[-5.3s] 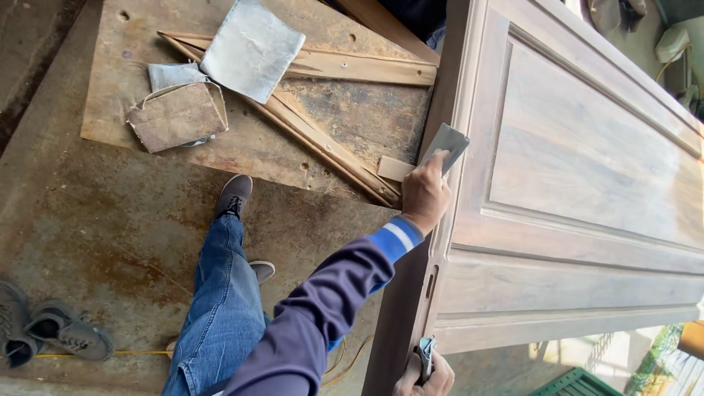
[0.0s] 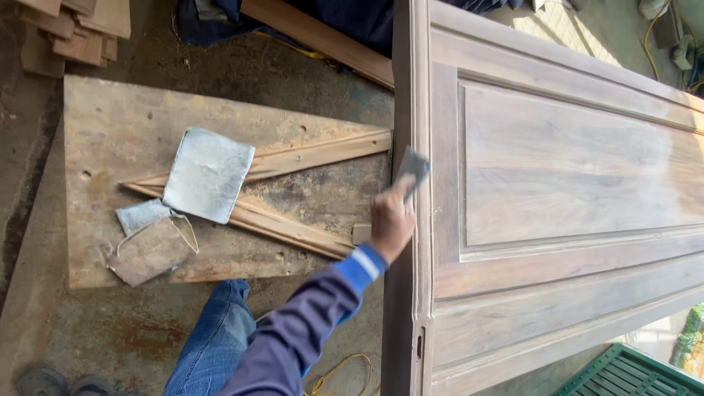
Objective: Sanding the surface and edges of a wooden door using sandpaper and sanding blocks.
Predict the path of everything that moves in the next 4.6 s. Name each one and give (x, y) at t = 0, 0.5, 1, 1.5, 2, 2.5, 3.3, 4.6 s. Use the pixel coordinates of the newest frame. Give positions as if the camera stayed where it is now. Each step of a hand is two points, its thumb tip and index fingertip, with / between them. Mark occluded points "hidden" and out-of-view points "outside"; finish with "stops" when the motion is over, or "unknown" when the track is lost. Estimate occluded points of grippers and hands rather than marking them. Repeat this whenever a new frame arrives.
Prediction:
folded blue-grey sandpaper sheet: (411, 172) (412, 133) (410, 166) outside (400, 386) (405, 377) (401, 393) (383, 371)
left hand: (404, 196)/(413, 183) (403, 157)/(413, 143) (401, 192)/(410, 174) outside outside/(401, 395) (392, 395)/(402, 388) outside (375, 388)/(382, 379)

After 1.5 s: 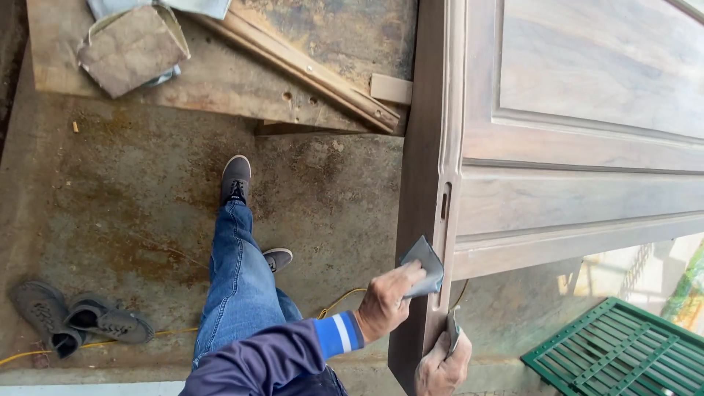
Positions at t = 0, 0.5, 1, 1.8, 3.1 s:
folded blue-grey sandpaper sheet: (422, 270) (422, 249) (428, 239) (422, 258) (401, 247)
small worn dark grey sandpaper piece: (453, 329) (448, 345) (447, 352) stops
left hand: (409, 278)/(422, 263) (411, 268)/(423, 257) (413, 261)/(425, 248) (409, 275)/(422, 262) (391, 266)/(399, 254)
right hand: (446, 335)/(453, 323) (441, 353)/(448, 341) (439, 357)/(446, 343) stops

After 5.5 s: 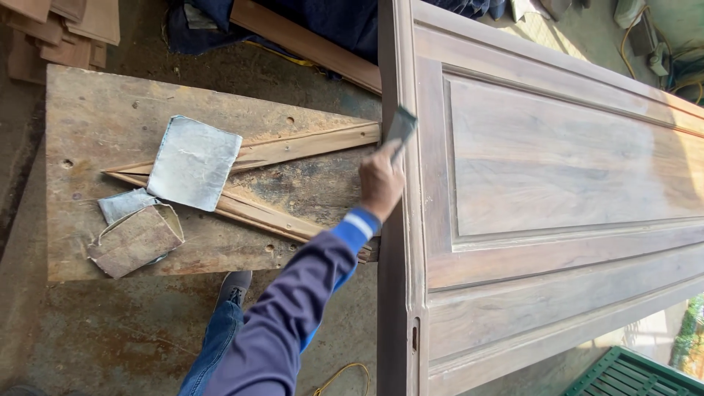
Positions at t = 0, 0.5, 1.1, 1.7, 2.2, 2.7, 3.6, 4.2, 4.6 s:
folded blue-grey sandpaper sheet: (399, 132) (395, 143) (395, 330) (399, 364) outside outside outside outside outside
left hand: (391, 157)/(399, 141) (392, 160)/(396, 152) (393, 348)/(395, 340) (393, 386)/(397, 376) outside outside outside outside outside

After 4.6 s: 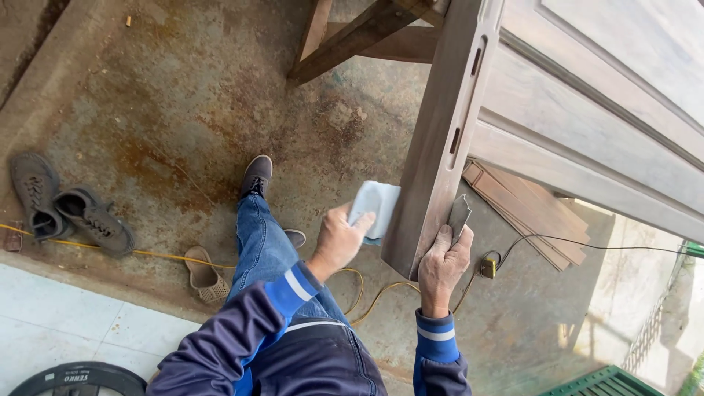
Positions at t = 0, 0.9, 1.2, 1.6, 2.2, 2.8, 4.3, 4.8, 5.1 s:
folded blue-grey sandpaper sheet: (374, 210) (405, 231) (408, 232) (428, 192) (428, 196) (409, 251) (415, 226) (434, 168) outside
small worn dark grey sandpaper piece: (459, 217) (461, 218) (460, 219) (461, 215) (459, 212) (460, 212) (462, 218) (463, 226) (454, 232)
left hand: (378, 219)/(378, 218) (421, 258)/(418, 218) (418, 251)/(421, 220) (425, 212)/(427, 187) (418, 218)/(426, 184) (407, 257)/(415, 229) (410, 232)/(424, 209) (431, 170)/(448, 145) (470, 14)/(474, 1)
right hand: (449, 226)/(451, 220) (450, 228)/(452, 223) (449, 229)/(450, 222) (450, 226)/(451, 218) (449, 224)/(453, 216) (449, 223)/(451, 216) (452, 230)/(453, 225) (454, 237)/(458, 226) (450, 242)/(455, 229)

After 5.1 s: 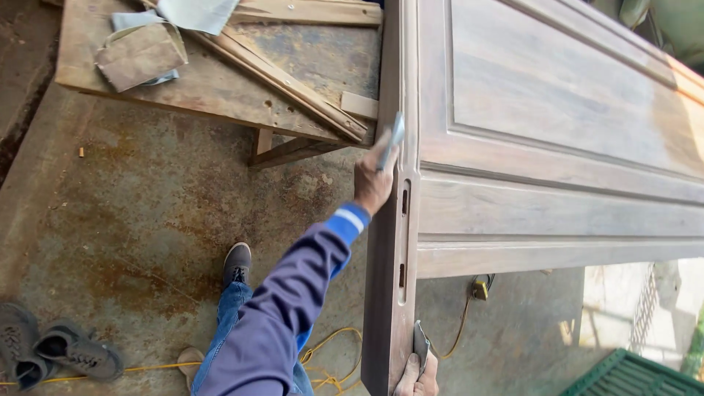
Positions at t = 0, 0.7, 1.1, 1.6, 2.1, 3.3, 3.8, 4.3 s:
folded blue-grey sandpaper sheet: (392, 142) (391, 254) (380, 384) (381, 388) (379, 377) (378, 276) (381, 176) (381, 160)
left hand: (389, 157)/(391, 142) (385, 262)/(394, 243) (377, 386)/(384, 368) (382, 388)/(381, 371) (376, 384)/(380, 364) (379, 273)/(384, 252) (375, 185)/(382, 166) (371, 180)/(376, 155)

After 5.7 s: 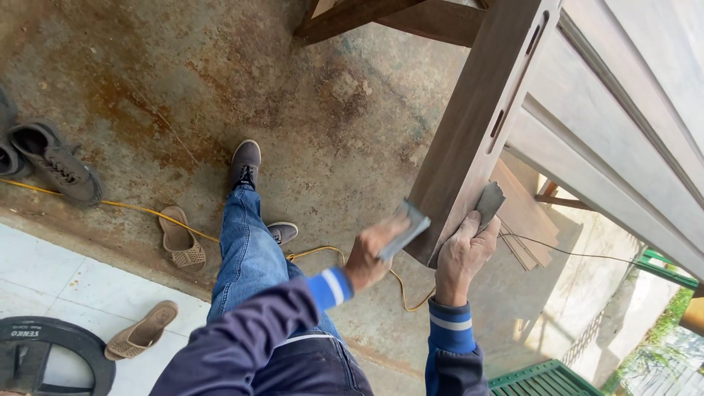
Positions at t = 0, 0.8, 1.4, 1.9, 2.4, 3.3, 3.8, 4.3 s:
folded blue-grey sandpaper sheet: (404, 229) (443, 205) (449, 199) (441, 209) (435, 210) (414, 244) (428, 256) (421, 239)
left hand: (396, 231)/(410, 215) (435, 220)/(444, 198) (444, 219)/(449, 195) (434, 229)/(442, 204) (423, 230)/(433, 207) (409, 250)/(419, 228) (428, 259)/(432, 235) (415, 239)/(430, 220)

